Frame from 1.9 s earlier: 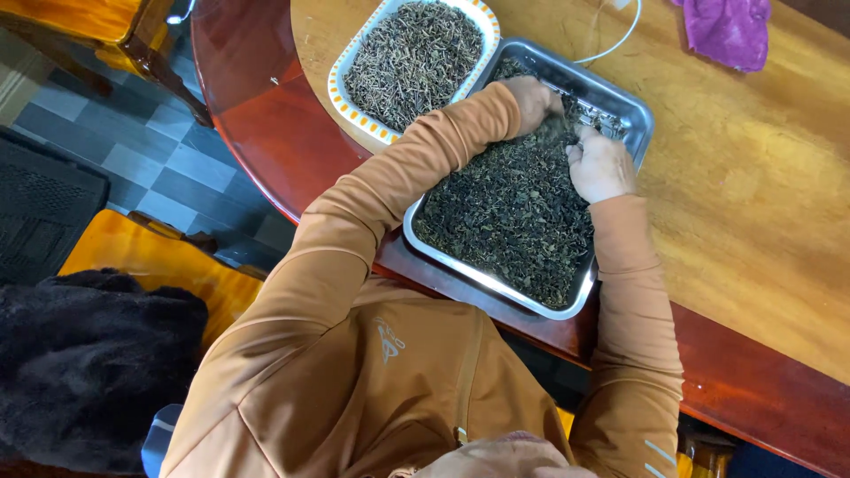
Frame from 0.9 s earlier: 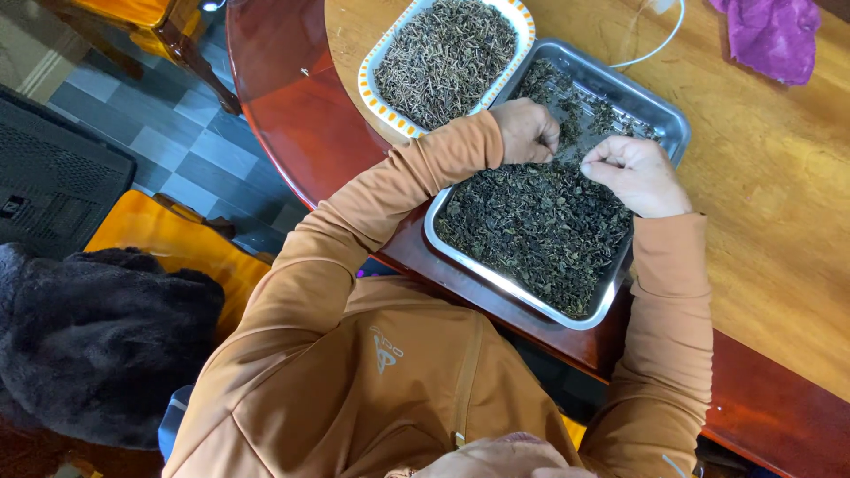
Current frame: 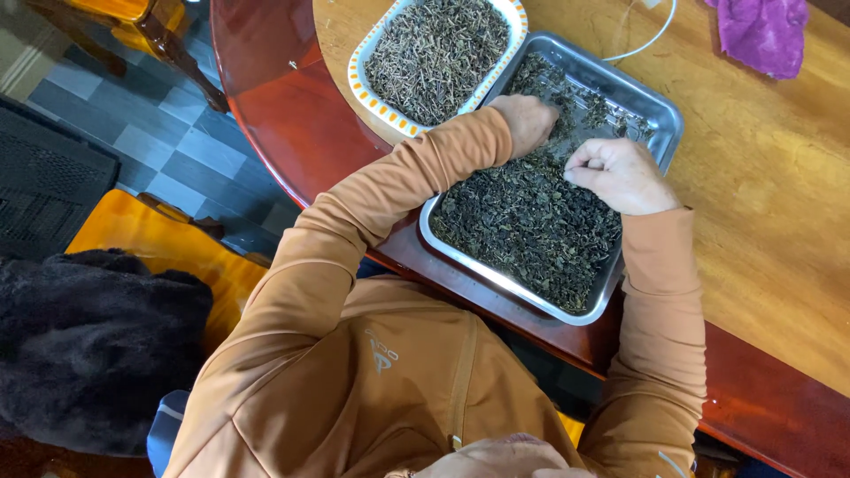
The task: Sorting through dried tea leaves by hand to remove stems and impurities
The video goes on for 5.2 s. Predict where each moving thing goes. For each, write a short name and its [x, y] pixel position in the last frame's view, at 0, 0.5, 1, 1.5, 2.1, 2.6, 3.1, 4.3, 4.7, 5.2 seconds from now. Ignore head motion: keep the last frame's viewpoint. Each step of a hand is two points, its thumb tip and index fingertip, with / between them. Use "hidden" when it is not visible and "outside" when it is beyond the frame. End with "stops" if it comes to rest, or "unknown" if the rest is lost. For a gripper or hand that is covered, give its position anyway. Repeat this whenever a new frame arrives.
left hand: [545, 137]/[542, 129] [555, 109]/[551, 106] [549, 103]/[564, 90] [538, 178]/[543, 173] [511, 203]/[511, 199] [517, 199]/[513, 193] [565, 161]/[578, 139] [556, 111]/[544, 119] [568, 161]/[580, 139] [565, 137]/[562, 136]
right hand: [570, 168]/[566, 167] [587, 156]/[592, 155] [549, 176]/[523, 176] [573, 166]/[575, 162] [556, 183]/[552, 177] [580, 156]/[577, 165] [572, 155]/[576, 159] [582, 164]/[586, 165] [579, 151]/[583, 152] [569, 157]/[573, 160]

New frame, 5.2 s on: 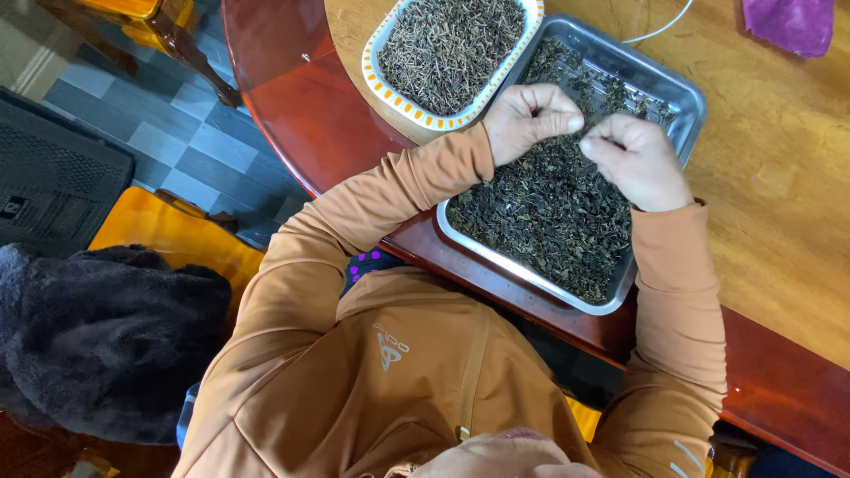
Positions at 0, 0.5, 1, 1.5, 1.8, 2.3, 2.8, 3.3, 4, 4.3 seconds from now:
small bunch of pale tea stems: hidden hidden hidden hidden hidden hidden [565, 130] [541, 73] hidden hidden
left hand: [580, 124]/[576, 124] [577, 109]/[573, 109] [551, 129]/[551, 131] [528, 111]/[532, 123] [539, 160]/[532, 142] [536, 158]/[532, 143] [563, 141]/[563, 140] [531, 78]/[535, 78] [487, 34]/[481, 34] [496, 43]/[469, 45]
right hand: [584, 145]/[588, 148] [532, 175]/[530, 141] [614, 157]/[612, 145] [597, 156]/[595, 147] [615, 155]/[615, 145] [642, 160]/[637, 155] [623, 157]/[622, 150] [619, 157]/[615, 153] [612, 135]/[605, 121] [562, 33]/[544, 22]

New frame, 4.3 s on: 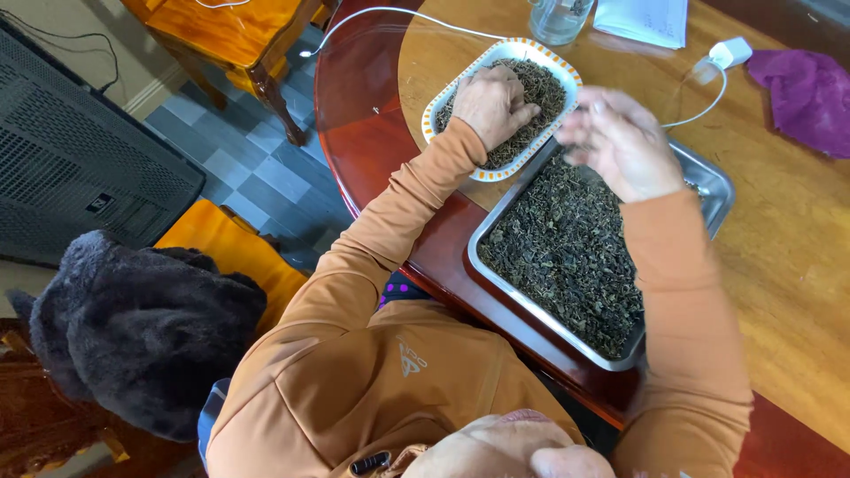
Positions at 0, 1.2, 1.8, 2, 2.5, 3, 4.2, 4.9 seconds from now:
left hand: [537, 111]/[514, 110] [578, 218]/[594, 186] [571, 225]/[596, 183] [571, 225]/[592, 188] [562, 212]/[581, 176] [559, 232]/[579, 195] [575, 203]/[557, 181] [556, 244]/[585, 200]
right hand: [593, 106]/[579, 96] [592, 211]/[603, 190] [581, 216]/[582, 203] [589, 213]/[587, 207] [692, 206]/[722, 191] [671, 228]/[710, 203] [645, 214]/[653, 211] [583, 234]/[606, 204]

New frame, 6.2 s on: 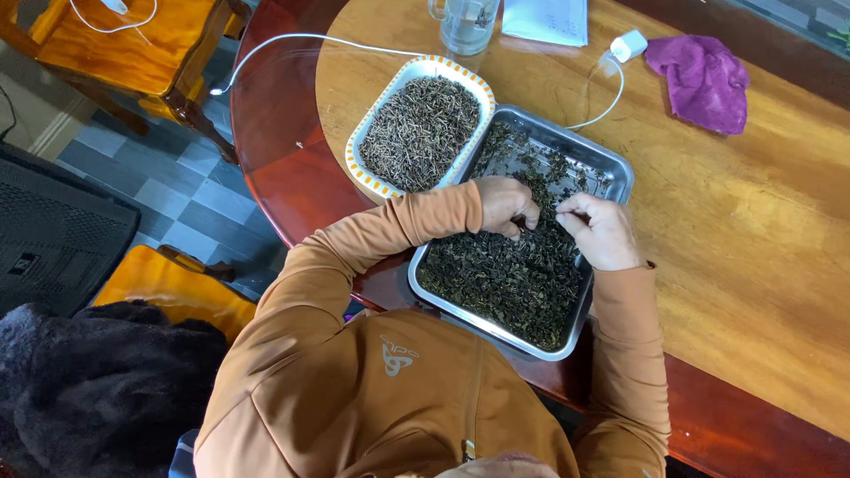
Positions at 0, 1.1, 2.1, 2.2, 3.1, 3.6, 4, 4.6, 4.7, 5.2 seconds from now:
left hand: [522, 236]/[532, 228] [481, 241]/[487, 234] [518, 187]/[521, 193] [516, 186]/[523, 191] [508, 182]/[530, 171] [515, 222]/[514, 213] [522, 209]/[526, 204] [522, 166]/[522, 162] [519, 179]/[524, 167] [543, 266]/[552, 262]
right hand: [560, 217]/[558, 207] [569, 218]/[565, 213] [572, 215]/[570, 206] [572, 216]/[569, 207] [574, 219]/[568, 209] [572, 221]/[567, 211] [583, 219]/[575, 214] [566, 204]/[569, 205] [576, 203]/[577, 207] [592, 201]/[598, 193]

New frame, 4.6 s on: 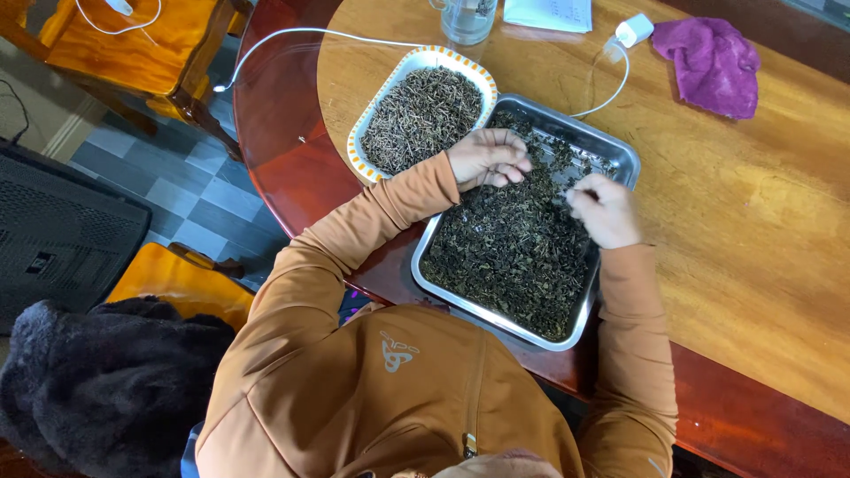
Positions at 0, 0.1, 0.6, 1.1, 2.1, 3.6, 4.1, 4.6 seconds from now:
left hand: [525, 156]/[525, 152] [522, 169]/[527, 157] [548, 257]/[558, 252] [543, 223]/[539, 219] [535, 205]/[539, 199] [527, 179]/[519, 176] [518, 182]/[515, 178] [519, 201]/[516, 196]
right hand: [570, 193]/[574, 195] [580, 192]/[581, 196] [597, 190]/[603, 181] [607, 186]/[599, 178] [562, 200]/[561, 197] [563, 209]/[560, 202] [549, 211]/[549, 206] [592, 188]/[590, 185]

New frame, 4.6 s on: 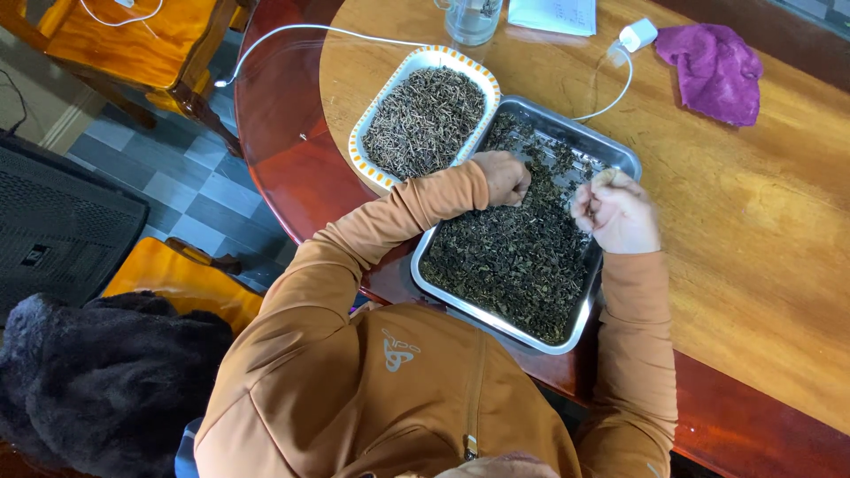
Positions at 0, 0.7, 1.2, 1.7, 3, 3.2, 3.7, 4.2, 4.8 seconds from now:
left hand: [521, 203]/[518, 197] [532, 160]/[527, 162] [507, 162]/[513, 159] [510, 203]/[517, 206] [530, 177]/[527, 176] [543, 167]/[539, 161] [519, 181]/[514, 174] [506, 201]/[508, 196] [540, 166]/[544, 162]
right hand: [595, 191]/[593, 188] [526, 225]/[525, 219] [551, 217]/[562, 198] [535, 222]/[532, 212] [555, 200]/[553, 194] [540, 193]/[545, 189] [555, 183]/[555, 185] [591, 177]/[592, 183] [540, 236]/[536, 230]

